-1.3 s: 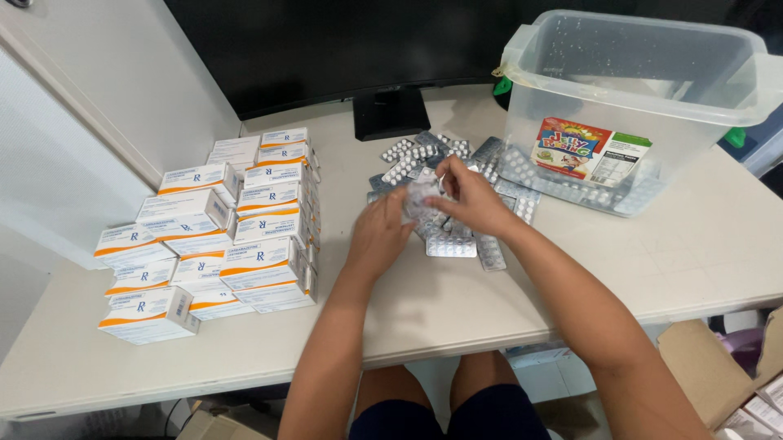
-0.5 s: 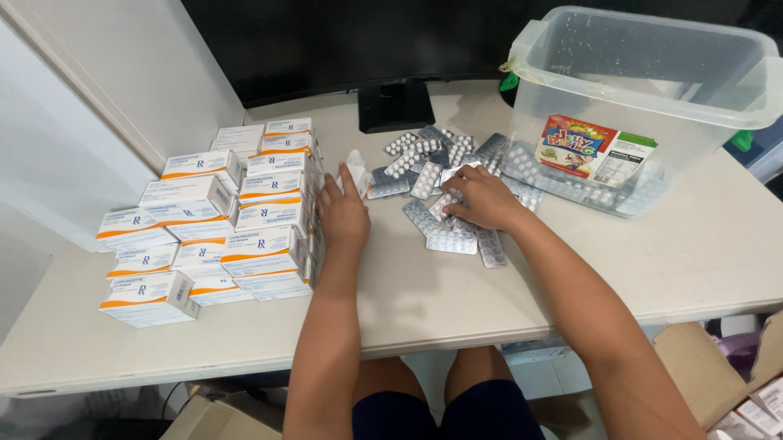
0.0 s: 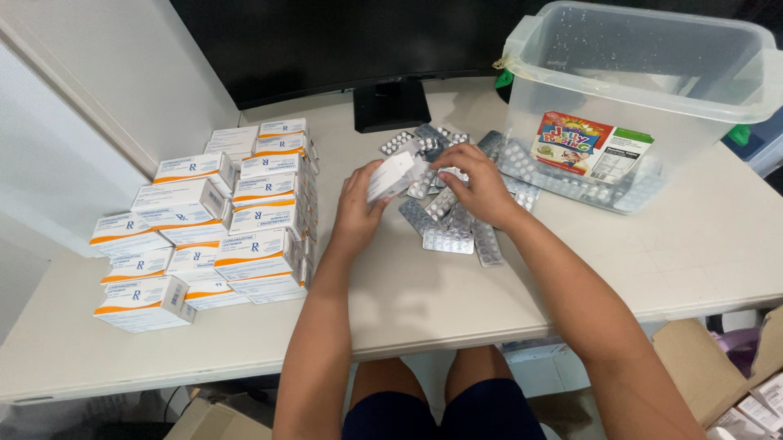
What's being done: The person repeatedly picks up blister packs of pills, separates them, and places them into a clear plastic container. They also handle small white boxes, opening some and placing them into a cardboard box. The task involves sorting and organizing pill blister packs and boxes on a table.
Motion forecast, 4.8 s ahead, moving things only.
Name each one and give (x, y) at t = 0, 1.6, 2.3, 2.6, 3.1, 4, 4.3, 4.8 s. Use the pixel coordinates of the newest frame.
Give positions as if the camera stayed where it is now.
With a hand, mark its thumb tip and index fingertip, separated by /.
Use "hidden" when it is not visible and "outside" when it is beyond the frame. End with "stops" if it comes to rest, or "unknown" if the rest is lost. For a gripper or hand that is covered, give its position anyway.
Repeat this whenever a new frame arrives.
white and orange medicine box: (391, 177) (376, 181) (351, 189) stops
stack of silver pill blister packs: hidden hidden (443, 239) (394, 209) (390, 200) (386, 197) (397, 186) (396, 186)
left hand: (387, 197)/(380, 161) (369, 208)/(359, 169) (442, 261)/(445, 230) (387, 197)/(402, 194) (393, 187)/(406, 185) (389, 175)/(398, 185) (412, 177)/(418, 182) (416, 180)/(414, 184)
right hand: (440, 177)/(435, 165) outside (443, 215)/(437, 190) (440, 191)/(442, 179) (408, 195)/(403, 194) (445, 199)/(457, 195) (431, 179)/(436, 177) (437, 168)/(440, 170)

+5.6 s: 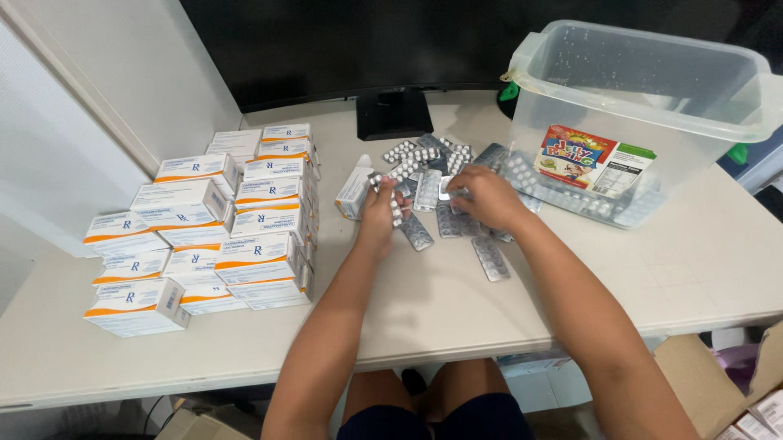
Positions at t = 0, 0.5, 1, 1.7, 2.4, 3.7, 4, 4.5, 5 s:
stack of silver pill blister packs: (388, 198) (389, 197) (388, 192) (380, 189) (393, 198) (401, 193) (407, 196) (420, 218) (426, 215)
left hand: (386, 180)/(397, 184) (397, 186)/(401, 185) (399, 180)/(406, 183) (395, 186)/(392, 174) (403, 178)/(403, 178) (426, 192)/(411, 177) (427, 192)/(417, 178) (418, 189)/(429, 191) (433, 201)/(435, 196)
right hand: (453, 201)/(449, 187) (429, 208)/(429, 193) (450, 168)/(453, 167) (440, 212)/(438, 184) (443, 187)/(437, 171) (440, 184)/(451, 187) (426, 203)/(426, 175) (411, 253)/(407, 175) (422, 257)/(409, 180)

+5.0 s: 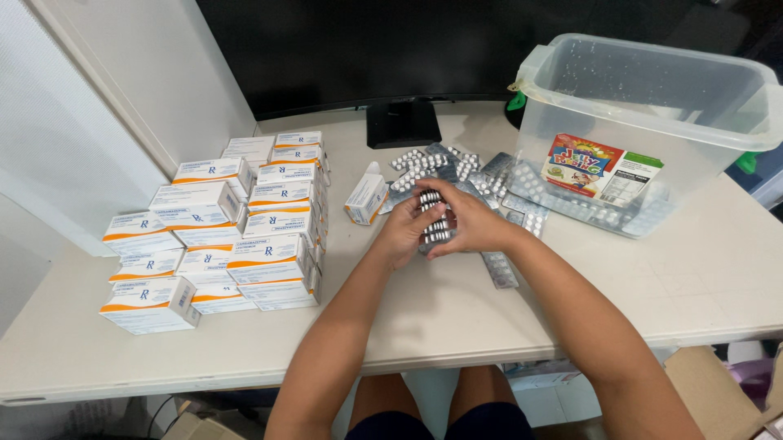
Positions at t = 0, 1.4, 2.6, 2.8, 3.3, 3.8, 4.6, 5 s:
stack of silver pill blister packs: (433, 219) (409, 195) (408, 198) (403, 197) (416, 202) (416, 208) (423, 215) (425, 219)
left hand: (440, 206)/(443, 200) (425, 201)/(414, 188) (429, 204)/(424, 191) (426, 200)/(411, 186) (423, 190)/(425, 189) (428, 194)/(433, 197) (439, 203)/(440, 203) (445, 214)/(443, 215)
right hand: (430, 260)/(417, 184) (449, 197)/(447, 179) (474, 204)/(483, 186) (483, 224)/(491, 201) (428, 205)/(425, 185) (427, 205)/(419, 191) (421, 253)/(413, 184) (425, 260)/(413, 186)

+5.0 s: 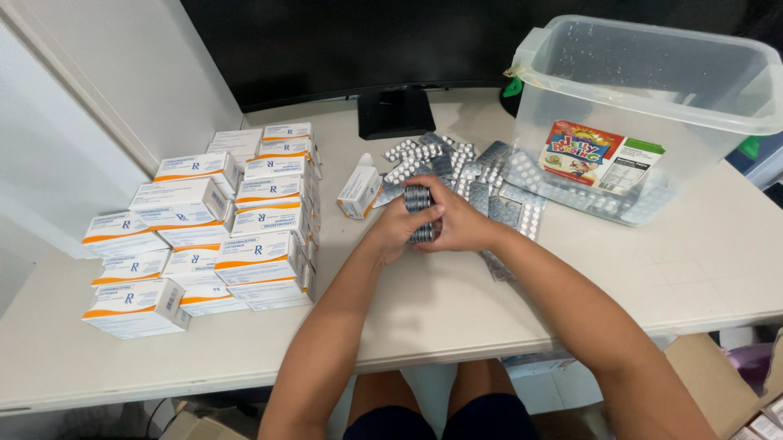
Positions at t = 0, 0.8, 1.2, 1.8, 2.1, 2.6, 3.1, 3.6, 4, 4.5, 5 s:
stack of silver pill blister packs: (421, 213) (410, 200) (410, 201) (397, 191) (394, 191) (387, 184) (422, 212) (419, 212) (402, 192) stops
left hand: (441, 207)/(439, 208) (429, 195)/(433, 193) (434, 201)/(428, 189) (419, 188)/(412, 183) (414, 180)/(415, 176) (405, 174)/(406, 172) (430, 190)/(439, 195) (435, 206)/(434, 194) (421, 185)/(413, 173) stops
right hand: (421, 255)/(408, 179) (447, 191)/(448, 186) (452, 198)/(451, 175) (479, 167)/(474, 153) (422, 194)/(426, 183) (410, 223)/(415, 185) (414, 251)/(405, 180) (422, 257)/(411, 171) (425, 200)/(421, 185) (428, 194)/(424, 185) (420, 208)/(422, 184)

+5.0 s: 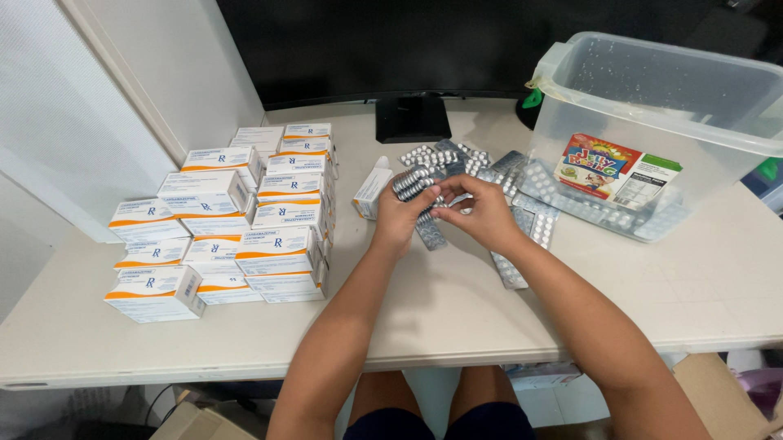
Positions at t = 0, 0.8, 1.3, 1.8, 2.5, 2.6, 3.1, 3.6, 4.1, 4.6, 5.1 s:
white and orange medicine box: (372, 192) (372, 192) (372, 192) (372, 192) (372, 192) (372, 192) (388, 179) (411, 188) (415, 193) (402, 190) (398, 190)
stack of silver pill blister packs: (418, 193) (419, 191) (420, 190) (422, 191) (423, 198) (427, 194) (469, 160) (456, 184) (453, 185) (445, 193) (435, 199)
left hand: (435, 188)/(428, 176) (432, 186)/(424, 177) (433, 185)/(427, 174) (433, 186)/(429, 174) (438, 187)/(432, 178) (439, 184)/(435, 174) (386, 200)/(367, 163) (399, 202)/(410, 173) (414, 186)/(410, 175) (403, 183)/(398, 174) (405, 187)/(401, 175)
right hand: (434, 213)/(438, 189) (430, 218)/(439, 186) (428, 220)/(438, 182) (424, 225)/(437, 182) (426, 223)/(438, 186) (433, 211)/(448, 181) (477, 163)/(473, 166) (467, 185)/(454, 189) (464, 188)/(449, 187) (455, 196)/(437, 192) (444, 199)/(433, 195)

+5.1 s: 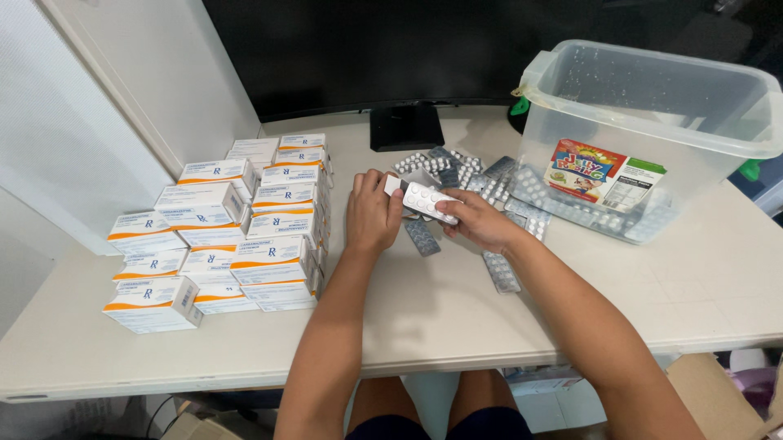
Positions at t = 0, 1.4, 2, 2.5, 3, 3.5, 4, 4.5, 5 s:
white and orange medicine box: (391, 194) (425, 210) (421, 211) (435, 207) (442, 211) (431, 204) (321, 189) (179, 267) (201, 255)
left hand: (399, 192)/(396, 180) (429, 205)/(432, 199) (402, 188)/(420, 193) (440, 201)/(423, 178) (443, 207)/(442, 188) (433, 198)/(415, 172) (330, 210)/(320, 169) (185, 286)/(186, 249) (352, 250)/(366, 219)
right hand: (438, 203)/(428, 200) (448, 186)/(450, 172) (432, 207)/(421, 190) (457, 174)/(454, 161) (469, 167)/(457, 166) (444, 194)/(436, 183) (425, 217)/(421, 176) (412, 234)/(403, 190) (471, 187)/(470, 170)

